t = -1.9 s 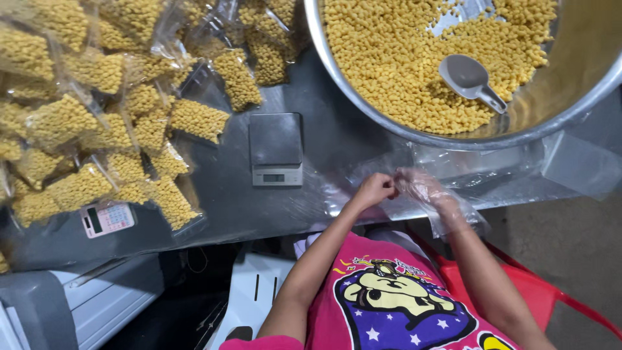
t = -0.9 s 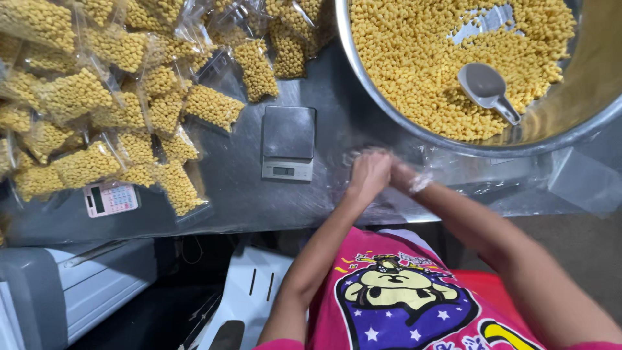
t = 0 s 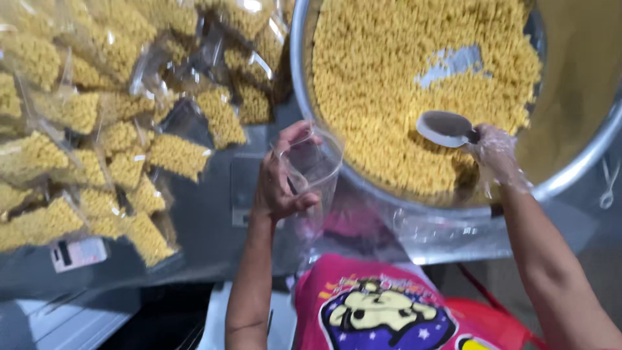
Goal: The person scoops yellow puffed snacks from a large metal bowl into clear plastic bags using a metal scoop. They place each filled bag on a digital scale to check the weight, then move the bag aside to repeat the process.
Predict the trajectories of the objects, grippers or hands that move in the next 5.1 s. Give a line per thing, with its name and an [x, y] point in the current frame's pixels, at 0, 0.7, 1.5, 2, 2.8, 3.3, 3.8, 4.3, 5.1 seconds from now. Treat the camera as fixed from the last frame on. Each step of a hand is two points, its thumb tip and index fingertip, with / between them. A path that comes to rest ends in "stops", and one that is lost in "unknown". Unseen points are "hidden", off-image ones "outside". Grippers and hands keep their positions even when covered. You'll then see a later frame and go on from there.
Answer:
gray scoop: [450, 130] [415, 127] [513, 137] [520, 117] [468, 144] [453, 140] [442, 136] [432, 134] [401, 159]
clear plastic snack bag: [309, 175] [345, 110] [405, 116] [410, 121] [364, 101] [231, 171] [248, 181] stops
left hand: [320, 198]/[304, 125] [361, 123]/[327, 75] [411, 139]/[422, 79] [424, 143]/[442, 83] [338, 111]/[357, 88] [213, 175]/[224, 156] [289, 184]/[288, 169] [326, 233]/[318, 215] [284, 253]/[278, 239]
right hand: [464, 141]/[477, 132] [436, 132]/[436, 128] [575, 157]/[549, 141] [593, 119]/[580, 114] [502, 165]/[496, 145] [482, 166]/[490, 149] [473, 160]/[476, 144] [439, 164]/[449, 152] [420, 184]/[419, 174]

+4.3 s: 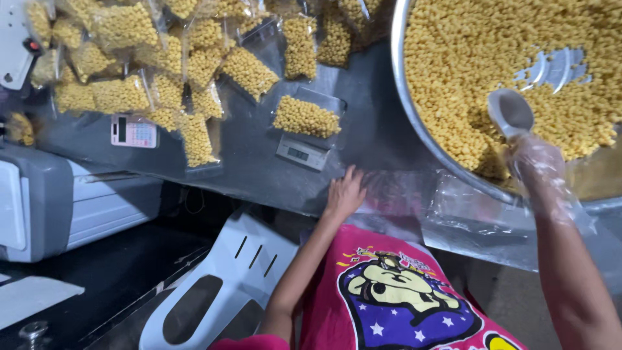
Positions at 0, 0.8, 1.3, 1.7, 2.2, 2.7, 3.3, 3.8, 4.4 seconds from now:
clear plastic snack bag: [307, 118] [307, 118] [307, 118] [291, 106] [292, 112] [311, 101] [315, 110] [322, 128] [128, 57]
left hand: [363, 189]/[360, 170] [315, 197]/[313, 183] [289, 196]/[286, 183] [266, 140]/[262, 122] [271, 120]/[265, 108] [301, 101]/[298, 98] [297, 103]/[297, 101] [305, 127]/[300, 131] [132, 79]/[123, 76]
right hand: [502, 154]/[517, 145] [485, 156]/[486, 148] [362, 127]/[358, 133] [306, 102]/[307, 101] [300, 114]/[298, 109] [299, 105]/[302, 100] [298, 108]/[300, 103] [304, 133]/[300, 123] [382, 186]/[389, 186]

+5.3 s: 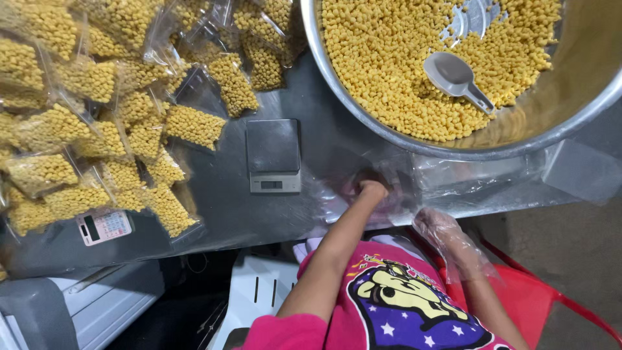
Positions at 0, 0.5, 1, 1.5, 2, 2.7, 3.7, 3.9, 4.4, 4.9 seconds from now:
gray scoop: [454, 79] [454, 79] [454, 79] [454, 79] [454, 79] [462, 47] [453, 73] [531, 43] [547, 6] outside
clear plastic snack bag: [374, 192] [375, 191] [338, 168] [321, 138] [341, 140] [380, 4] [395, 25] [413, 36] [423, 40] [430, 32]
left hand: [392, 185]/[380, 178] [376, 190]/[371, 188] [331, 152]/[331, 142] [340, 137]/[342, 140] [388, 187]/[417, 121] [391, 36]/outside [395, 48]/outside [407, 58]/outside [427, 64]/[448, 2] [414, 65]/outside
right hand: [421, 222]/[419, 218] [374, 186]/[376, 180] [349, 166]/[339, 156] [327, 149]/[309, 136] [377, 163]/[357, 139] [493, 56]/[491, 49] [483, 78]/[474, 61] [575, 57]/[567, 34] [607, 8]/outside outside

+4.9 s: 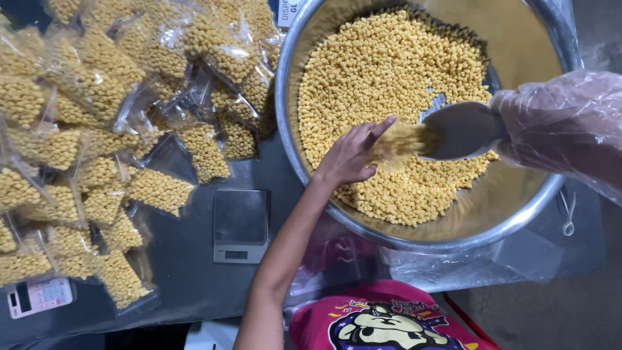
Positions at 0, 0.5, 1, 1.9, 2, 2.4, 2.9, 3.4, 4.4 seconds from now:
gray scoop: [465, 130] [456, 140] [468, 125] [434, 132] [432, 131] [462, 118] [431, 156] stops
clear plastic snack bag: [389, 144] [345, 151] [359, 138] [375, 145] [376, 147] [306, 197] [228, 219] [231, 220] [227, 223]
left hand: [375, 166]/[391, 117] [341, 152]/[351, 133] [347, 128]/[367, 112] [364, 156]/[368, 133] [364, 158]/[368, 133] [279, 199]/[296, 178] [259, 218]/[262, 205] [293, 241]/[285, 222] [208, 288]/[200, 275]
right hand: [491, 141]/[505, 118] [481, 141]/[482, 136] [489, 125]/[486, 121] [512, 163]/[498, 141] [489, 163]/[480, 153] [481, 155]/[485, 154] [428, 200]/[432, 193] [317, 281]/[314, 270] [253, 216]/[252, 210]

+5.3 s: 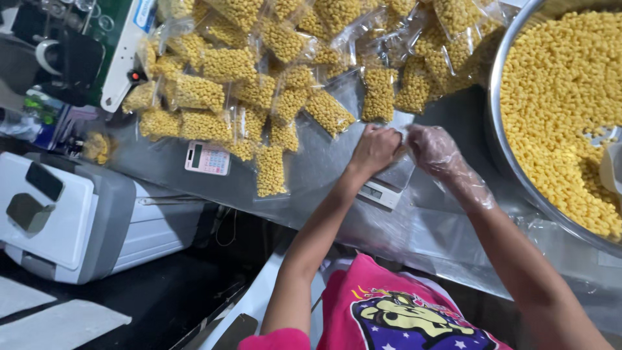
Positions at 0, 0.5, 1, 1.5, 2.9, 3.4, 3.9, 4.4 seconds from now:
clear plastic snack bag: [400, 144] [405, 152] [414, 159] [419, 200] [211, 73] stops
clear plastic snack bag: hidden hidden hidden hidden [466, 243] [467, 249] [478, 249] [465, 212]
left hand: [398, 145]/[397, 143] [398, 139]/[400, 138] [410, 149]/[409, 147] [425, 190]/[413, 197] [501, 252]/[482, 243] [499, 253]/[486, 249] [483, 247]/[480, 243] [461, 196]/[462, 189]
right hand: [408, 144]/[409, 142] [412, 145]/[417, 144] [417, 154]/[420, 151] [421, 197]/[425, 189] [531, 308]/[534, 306] [530, 279]/[532, 275] [488, 244]/[489, 239] [480, 213]/[484, 198]

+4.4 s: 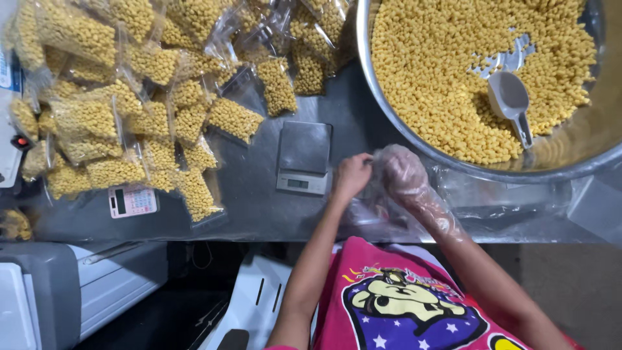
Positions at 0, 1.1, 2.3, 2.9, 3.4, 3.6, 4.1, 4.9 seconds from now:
gray scoop: [510, 99] [510, 99] [443, 70] [564, 75] [605, 43] [605, 24] [572, 74] [523, 94]
clear plastic snack bag: [375, 180] [389, 185] [421, 20] [453, 53] [483, 63] [498, 63] [437, 75] [302, 112]
left hand: [369, 165]/[370, 157] [412, 215]/[441, 156] [435, 33]/outside [454, 85]/[469, 24] [489, 97]/[503, 33] [485, 96]/[506, 26] [429, 80]/[442, 57] [298, 107]/[310, 94]
right hand: [383, 179]/[382, 164] [397, 214]/[389, 196] [476, 78]/[457, 61] [609, 94]/[590, 77] outside outside [608, 93]/[610, 68] [557, 109]/[554, 96]

